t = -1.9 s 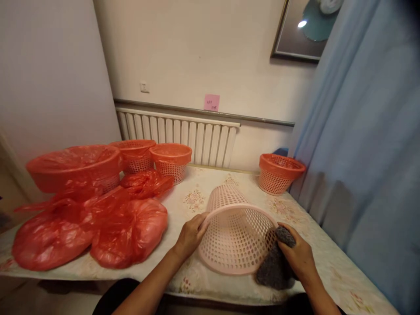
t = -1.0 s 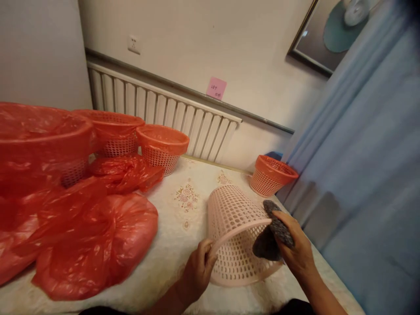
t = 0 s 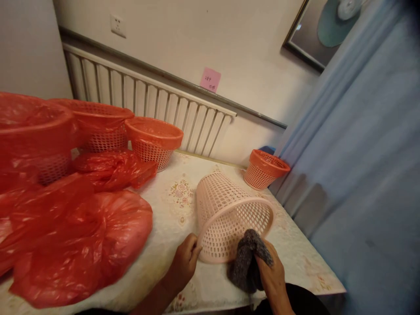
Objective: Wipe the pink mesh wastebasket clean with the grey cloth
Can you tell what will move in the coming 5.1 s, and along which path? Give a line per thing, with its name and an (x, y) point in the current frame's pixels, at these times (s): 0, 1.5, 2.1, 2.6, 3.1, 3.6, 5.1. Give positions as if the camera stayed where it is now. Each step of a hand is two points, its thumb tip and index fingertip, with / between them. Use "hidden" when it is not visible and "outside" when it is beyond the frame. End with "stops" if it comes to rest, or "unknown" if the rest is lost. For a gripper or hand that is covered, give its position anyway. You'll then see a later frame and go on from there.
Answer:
pink mesh wastebasket: (231, 217) (235, 214) (241, 219) (240, 223) (247, 225) stops
grey cloth: (249, 260) (213, 268) (217, 272) (222, 264) (213, 266) (219, 274) (230, 263)
left hand: (200, 244)/(197, 252) (207, 256)/(209, 257) (210, 263)/(214, 258) (202, 250)/(202, 253) (205, 255)/(206, 259) (212, 268)/(215, 261) (208, 257)/(206, 260)
right hand: (256, 248)/(256, 238) (216, 242)/(210, 236) (223, 247)/(217, 239) (231, 251)/(224, 242) (222, 254)/(214, 238) (225, 247)/(219, 240) (239, 251)/(230, 238)

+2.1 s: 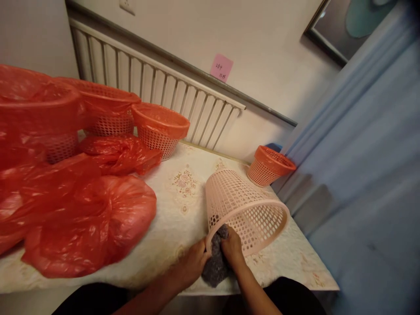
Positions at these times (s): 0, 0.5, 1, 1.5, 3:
pink mesh wastebasket: (243, 213) (242, 216) (249, 219) stops
grey cloth: (216, 260) (221, 254) (212, 254) (218, 262) (229, 253)
left hand: (210, 251)/(214, 247) (204, 239)/(203, 241) (206, 244)/(206, 247) (212, 256)/(215, 250) (209, 246)/(207, 248)
right hand: (223, 237)/(217, 229) (231, 242)/(224, 233) (222, 244)/(215, 229) (225, 238)/(219, 231) (238, 242)/(229, 230)

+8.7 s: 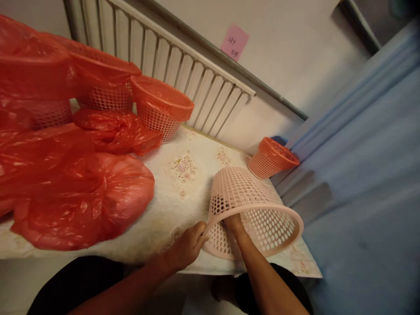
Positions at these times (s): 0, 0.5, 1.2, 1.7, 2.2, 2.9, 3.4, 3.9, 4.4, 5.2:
pink mesh wastebasket: (251, 213) (242, 231) (258, 242) (243, 230) (240, 230) (261, 234) (257, 239) (257, 242) (255, 247) (260, 246)
grey cloth: hidden (213, 247) (228, 243) (224, 238) (215, 253) (236, 268) (230, 250) (227, 257) (254, 225) (214, 261)
left hand: (207, 235)/(204, 240) (194, 242)/(195, 240) (207, 259)/(205, 266) (202, 268)/(199, 266) (201, 269)/(199, 262) (227, 253)/(218, 256) (229, 247)/(222, 252) (230, 252)/(222, 262) (237, 256)/(228, 267) (235, 253)/(228, 262)
right hand: (218, 207)/(220, 201) (225, 258)/(215, 245) (240, 245)/(235, 229) (234, 214)/(232, 206) (215, 228)/(212, 222) (246, 275)/(239, 255) (242, 256)/(232, 241) (235, 258)/(230, 241) (268, 220)/(266, 206) (219, 264)/(213, 253)

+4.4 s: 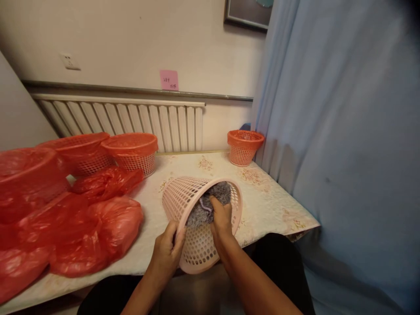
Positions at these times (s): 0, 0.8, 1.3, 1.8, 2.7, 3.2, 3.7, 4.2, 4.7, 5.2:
pink mesh wastebasket: (200, 219) (203, 217) (201, 221) (202, 220) (215, 213) (221, 215) (205, 211) (209, 211) (223, 220) (214, 218)
grey cloth: (206, 206) (191, 244) (197, 250) (207, 234) (216, 229) (213, 232) (243, 212) (225, 204) (196, 204) (205, 193)
left hand: (183, 229)/(181, 238) (182, 227)/(180, 235) (184, 256)/(181, 265) (188, 273)/(187, 267) (200, 258)/(198, 259) (192, 247)/(191, 250) (167, 218)/(165, 223) (175, 212)/(169, 200) (187, 222)/(181, 201) (174, 221)/(168, 202)
right hand: (212, 197)/(215, 189) (196, 245)/(189, 239) (203, 246)/(196, 237) (214, 235)/(209, 230) (226, 229)/(220, 222) (222, 232)/(216, 227) (251, 217)/(253, 204) (235, 201)/(231, 189) (198, 203)/(196, 200) (205, 189)/(205, 187)

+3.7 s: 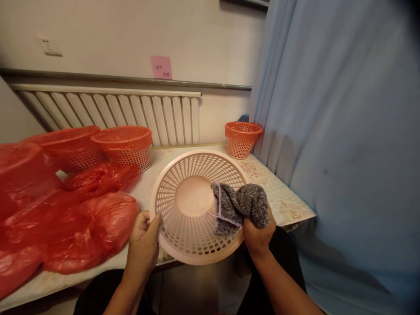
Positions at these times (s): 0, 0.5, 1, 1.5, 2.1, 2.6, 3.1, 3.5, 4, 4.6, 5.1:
pink mesh wastebasket: (200, 207) (204, 207) (218, 216) (210, 213) (212, 214) (216, 217) (215, 216) (216, 217) (219, 219) stops
grey cloth: (239, 207) (220, 199) (192, 199) (202, 187) (193, 206) (206, 188) (190, 203) (202, 206) (208, 182) (200, 193) (177, 197)
left hand: (160, 215)/(158, 220) (168, 209)/(162, 196) (181, 218)/(175, 197) (168, 218)/(161, 199) (172, 218)/(165, 198) (173, 219)/(168, 200) (172, 219)/(167, 201) (173, 218)/(169, 199) (177, 220)/(173, 201) (175, 216)/(171, 197) (178, 218)/(182, 208)
right hand: (247, 211)/(249, 198) (231, 195)/(227, 183) (194, 198)/(192, 195) (201, 183)/(201, 181) (197, 210)/(196, 207) (214, 187)/(214, 181) (194, 202)/(192, 201) (206, 205)/(204, 205) (207, 186)/(205, 184) (205, 191)/(202, 180) (187, 201)/(177, 196)

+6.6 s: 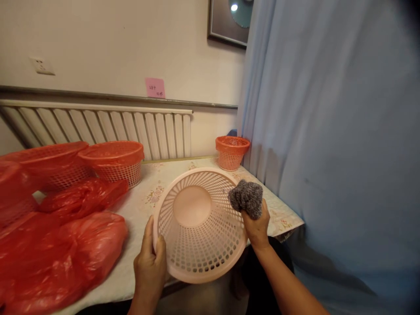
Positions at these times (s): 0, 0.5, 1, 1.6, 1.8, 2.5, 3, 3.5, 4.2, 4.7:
pink mesh wastebasket: (200, 224) (180, 238) (188, 236) (182, 222) (181, 227) (183, 238) (181, 229) (178, 227) (168, 207) (167, 194)
grey cloth: (246, 198) (212, 191) (196, 178) (231, 201) (237, 211) (209, 183) (227, 193) (235, 217) (213, 239) (213, 240)
left hand: (160, 237)/(150, 219) (152, 210)/(149, 195) (159, 194)/(154, 198) (146, 198)/(144, 202) (144, 205)/(144, 207) (146, 205)/(145, 208) (141, 203)/(140, 206) (136, 206)/(135, 209) (125, 206)/(123, 210) (140, 198)/(138, 204)
right hand: (245, 208)/(249, 203) (217, 195)/(214, 192) (203, 181)/(196, 177) (230, 211)/(230, 207) (232, 220)/(231, 218) (212, 186)/(213, 185) (226, 200)/(227, 196) (230, 222)/(233, 212) (211, 253)/(212, 240) (222, 241)/(217, 239)

